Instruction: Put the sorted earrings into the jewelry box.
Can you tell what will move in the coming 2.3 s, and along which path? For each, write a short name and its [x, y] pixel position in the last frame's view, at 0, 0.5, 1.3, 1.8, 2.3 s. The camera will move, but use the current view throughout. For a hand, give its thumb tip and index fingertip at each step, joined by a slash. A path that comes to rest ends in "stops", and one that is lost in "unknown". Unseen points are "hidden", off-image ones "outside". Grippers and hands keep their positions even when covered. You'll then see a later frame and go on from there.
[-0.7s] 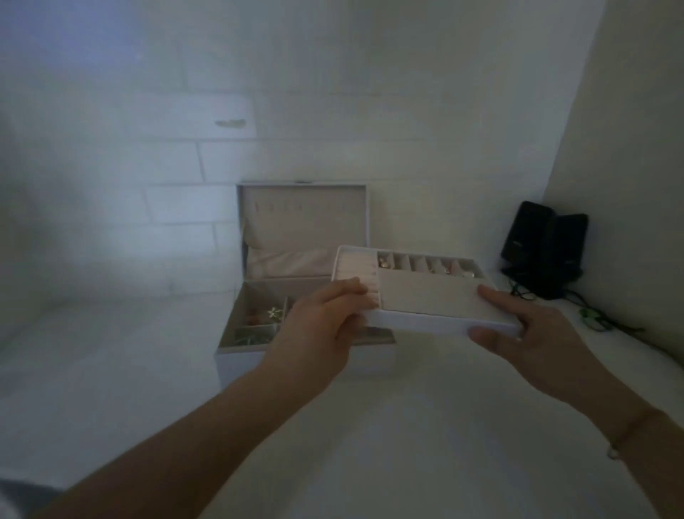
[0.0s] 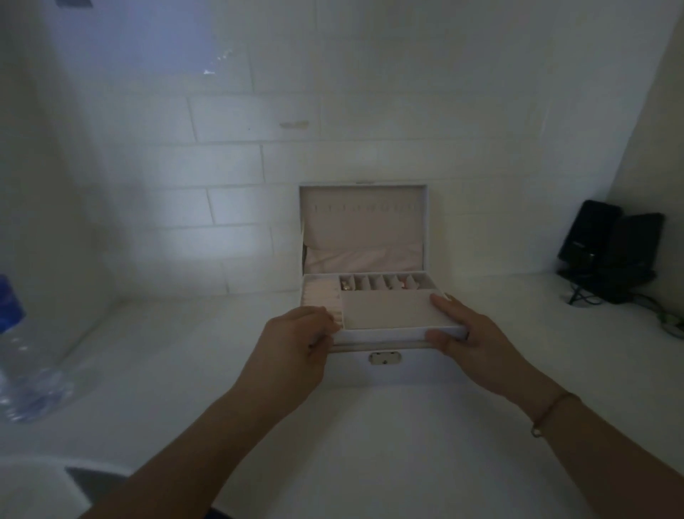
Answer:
white jewelry box with hinged lid: [367, 273] [367, 273] [383, 323] [382, 325] [373, 302]
left hand: [325, 340]/[336, 334] [315, 266]/[301, 256] [306, 297]/[315, 305] [306, 312]/[295, 292] [339, 335]/[299, 279]
right hand: [426, 333]/[429, 297] [439, 236]/[433, 243] [469, 296]/[455, 281] [439, 343]/[444, 314] [422, 320]/[432, 279]

